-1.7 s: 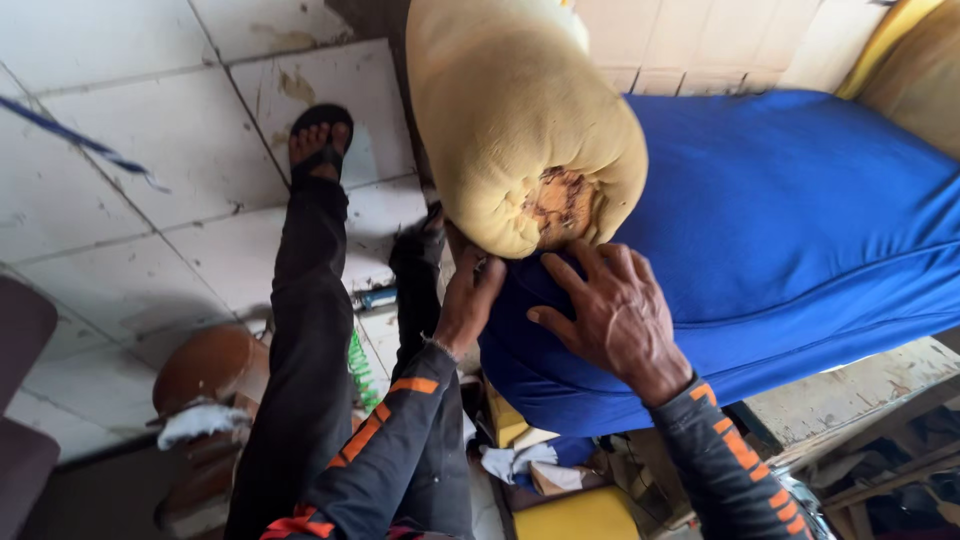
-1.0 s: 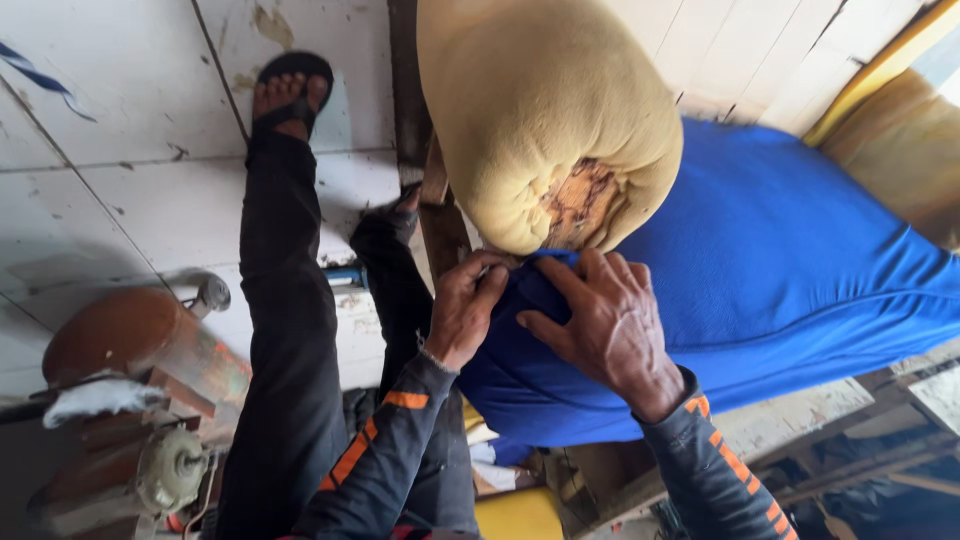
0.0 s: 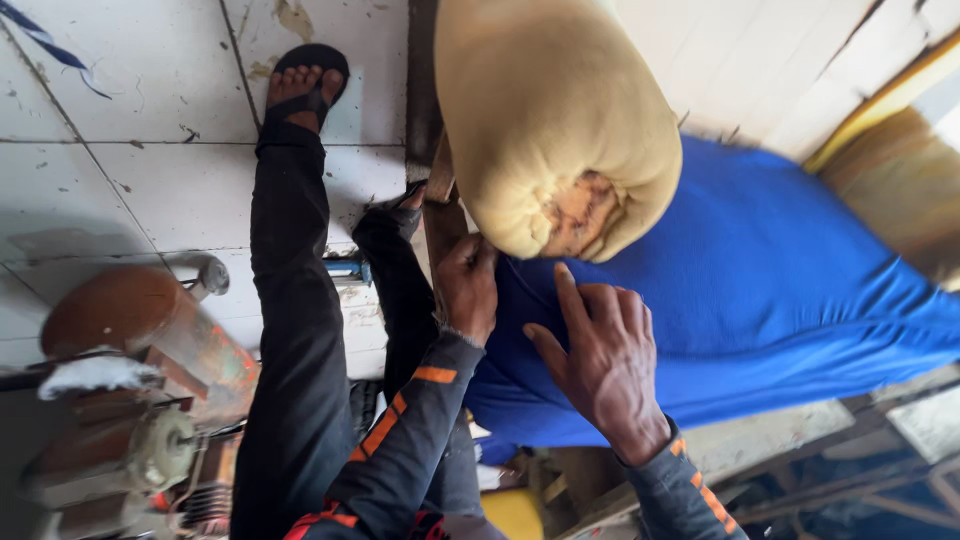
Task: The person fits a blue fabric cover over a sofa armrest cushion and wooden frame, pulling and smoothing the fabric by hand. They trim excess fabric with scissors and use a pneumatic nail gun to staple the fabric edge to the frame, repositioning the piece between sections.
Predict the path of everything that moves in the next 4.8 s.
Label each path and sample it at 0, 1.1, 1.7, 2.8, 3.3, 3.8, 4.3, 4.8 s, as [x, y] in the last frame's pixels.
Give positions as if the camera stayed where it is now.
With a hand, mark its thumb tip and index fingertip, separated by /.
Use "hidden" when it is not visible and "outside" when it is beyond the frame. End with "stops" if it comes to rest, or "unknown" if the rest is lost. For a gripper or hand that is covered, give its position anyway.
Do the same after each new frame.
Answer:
blue fabric cover: [727, 293] [664, 314] [569, 348] [594, 395] [559, 340] [571, 333] [580, 364] [584, 359]
blue pneumatic staple gun: [345, 270] [345, 270] [345, 270] [345, 270] [345, 270] [358, 272] [403, 236] [427, 230]
left hand: [492, 239]/[498, 238] [457, 225]/[455, 200] [483, 226]/[499, 212] [525, 224]/[537, 218] [533, 197]/[523, 190] [538, 178]/[521, 172] [530, 213]/[537, 207] [510, 219]/[521, 218]
right hand: [531, 335]/[562, 273] [536, 332]/[573, 314] [515, 248]/[559, 246] [584, 332]/[630, 362] [430, 262]/[445, 260] [359, 255]/[367, 280] [383, 201]/[390, 209] [425, 190]/[434, 203]

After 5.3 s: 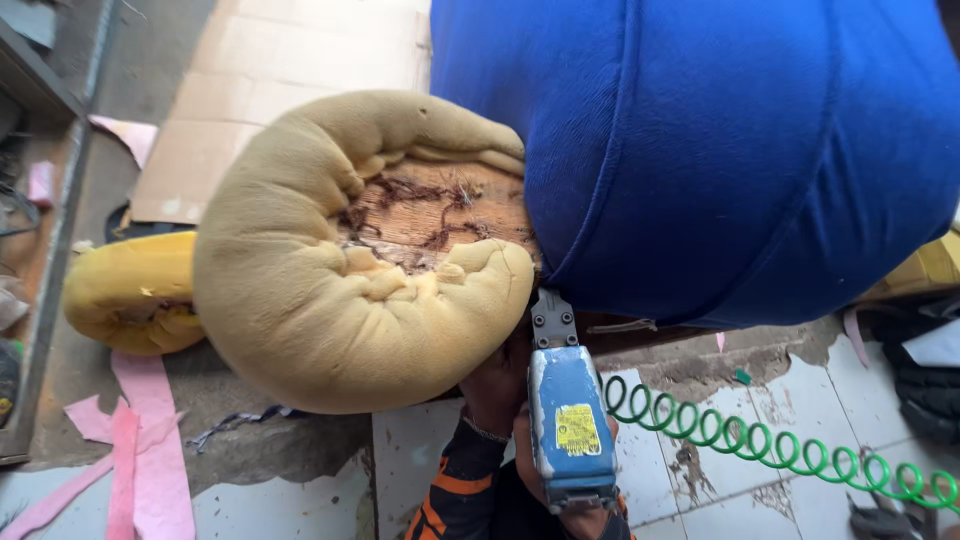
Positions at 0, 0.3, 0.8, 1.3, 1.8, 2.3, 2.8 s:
blue fabric cover: [705, 158] [700, 120] [713, 129] [707, 139] [708, 107] [604, 196] [625, 177]
blue pneumatic staple gun: [569, 408] [561, 416] [558, 399] [556, 402] [590, 432] [634, 488] [661, 499]
left hand: [528, 317]/[526, 307] [528, 292]/[528, 286] [534, 309]/[527, 294] [532, 304]/[522, 288] [583, 289]/[577, 284] [549, 314]/[507, 290] [523, 333]/[503, 314]
right hand: [522, 408]/[532, 395] [525, 410]/[543, 389] [521, 402]/[540, 382] [527, 404]/[557, 365] [575, 436]/[588, 406] [592, 485]/[607, 454] [659, 446]/[653, 433]

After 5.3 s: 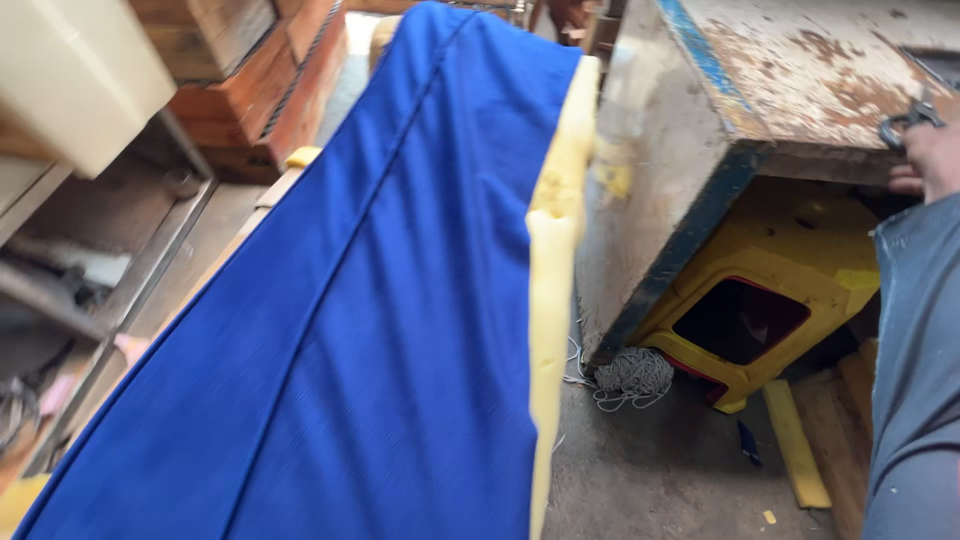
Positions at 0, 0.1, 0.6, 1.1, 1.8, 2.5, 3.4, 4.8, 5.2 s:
blue fabric cover: [353, 307] [353, 307] [353, 307] [353, 307] outside outside outside stops
black-handled scissors: [915, 114] [880, 155] outside outside hidden hidden hidden hidden outside
right hand: [891, 99]/[889, 102] [867, 122]/[867, 121] outside outside outside outside outside outside outside

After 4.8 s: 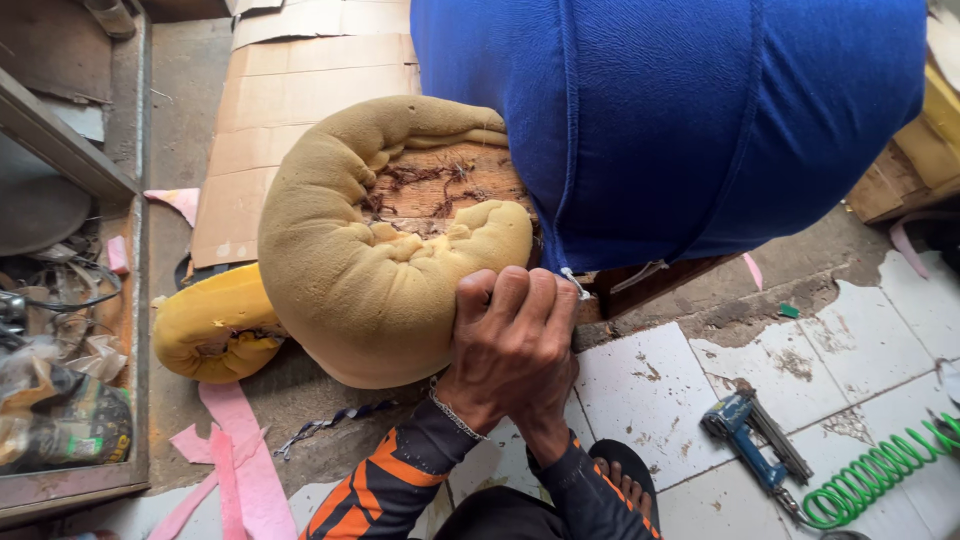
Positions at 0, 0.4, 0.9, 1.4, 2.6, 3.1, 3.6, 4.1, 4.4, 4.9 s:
blue fabric cover: [682, 120] [684, 118] [678, 131] [675, 127] [681, 129] [690, 80] [679, 60] [645, 32] [646, 32] [590, 19]
black-handled scissors: hidden [546, 227] [546, 241] [549, 237] hidden [625, 410] stops
left hand: [555, 305]/[553, 298] [557, 302]/[553, 294] [573, 295]/[570, 292] [566, 297]/[560, 291] [550, 300]/[539, 299] [581, 280]/[533, 244] [567, 213]/[557, 227] [570, 237]/[573, 249] [585, 240]/[588, 272] [591, 235]/[590, 226]
right hand: [493, 342]/[522, 327] [498, 342]/[522, 324] [487, 333]/[509, 314] [490, 326]/[510, 306] [502, 325]/[519, 302] [612, 415]/[624, 409] [673, 300]/[671, 279] [668, 210]/[696, 132] [636, 221]/[649, 150] [595, 233]/[574, 196]

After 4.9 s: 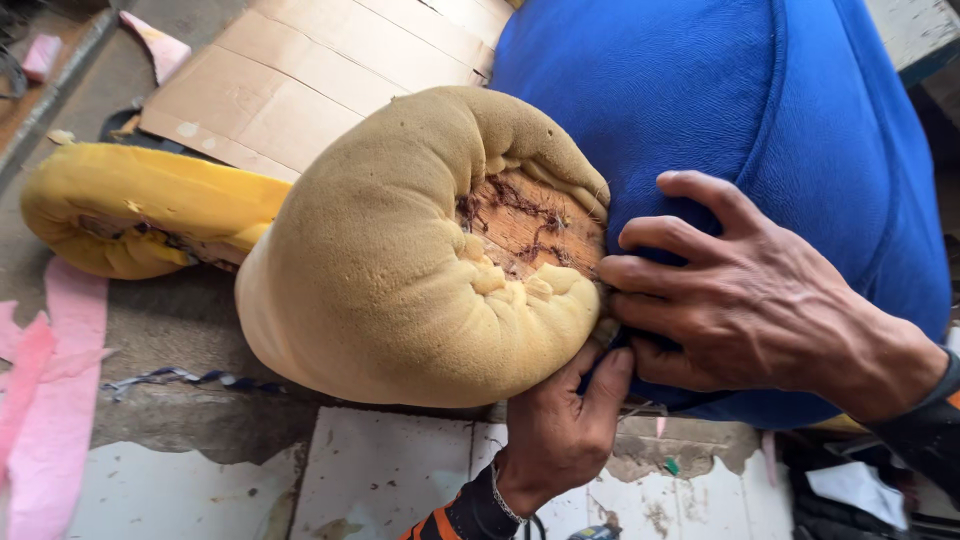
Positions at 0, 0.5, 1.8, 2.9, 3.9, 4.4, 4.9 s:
blue fabric cover: [742, 165] [766, 216] [776, 203] [700, 124] [671, 98] [737, 186] [762, 234]
left hand: [626, 354]/[623, 342] [576, 353]/[569, 320] [604, 335]/[608, 317] [765, 362]/[750, 377] [646, 362]/[646, 348] [624, 366]/[606, 316] [556, 336]/[560, 344]
right hand: [622, 351]/[620, 305] [621, 344]/[609, 298] [656, 300]/[649, 295] [661, 270]/[669, 244] [632, 219]/[637, 219] [653, 349]/[635, 282] [611, 348]/[619, 270]

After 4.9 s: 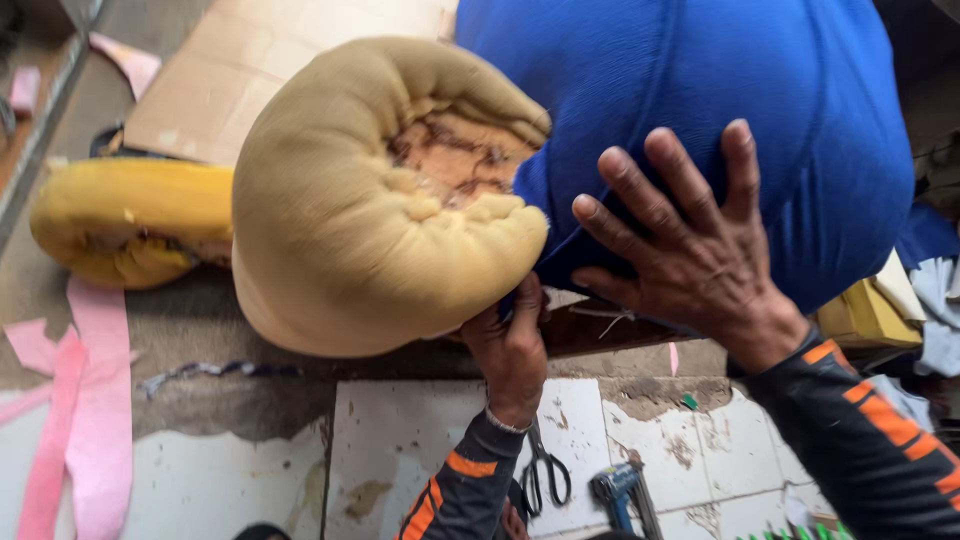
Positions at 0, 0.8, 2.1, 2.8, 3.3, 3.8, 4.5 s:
blue fabric cover: [705, 143] [716, 144] [697, 173] [695, 189] stops
blue pneumatic staple gun: [624, 498] hidden [589, 444] [535, 397] [524, 388] [526, 378] [516, 375]
left hand: [529, 276]/[535, 283] [480, 294]/[462, 269] [473, 275]/[478, 275] [488, 299]/[490, 291] [489, 308]/[477, 283] [486, 298]/[463, 271] [476, 320]/[465, 302]
right hand: [581, 279]/[572, 199] [568, 196]/[640, 103] [565, 457]/[574, 453] [490, 402]/[510, 376] [484, 393]/[522, 356] [481, 395]/[529, 341] [475, 399]/[515, 354]

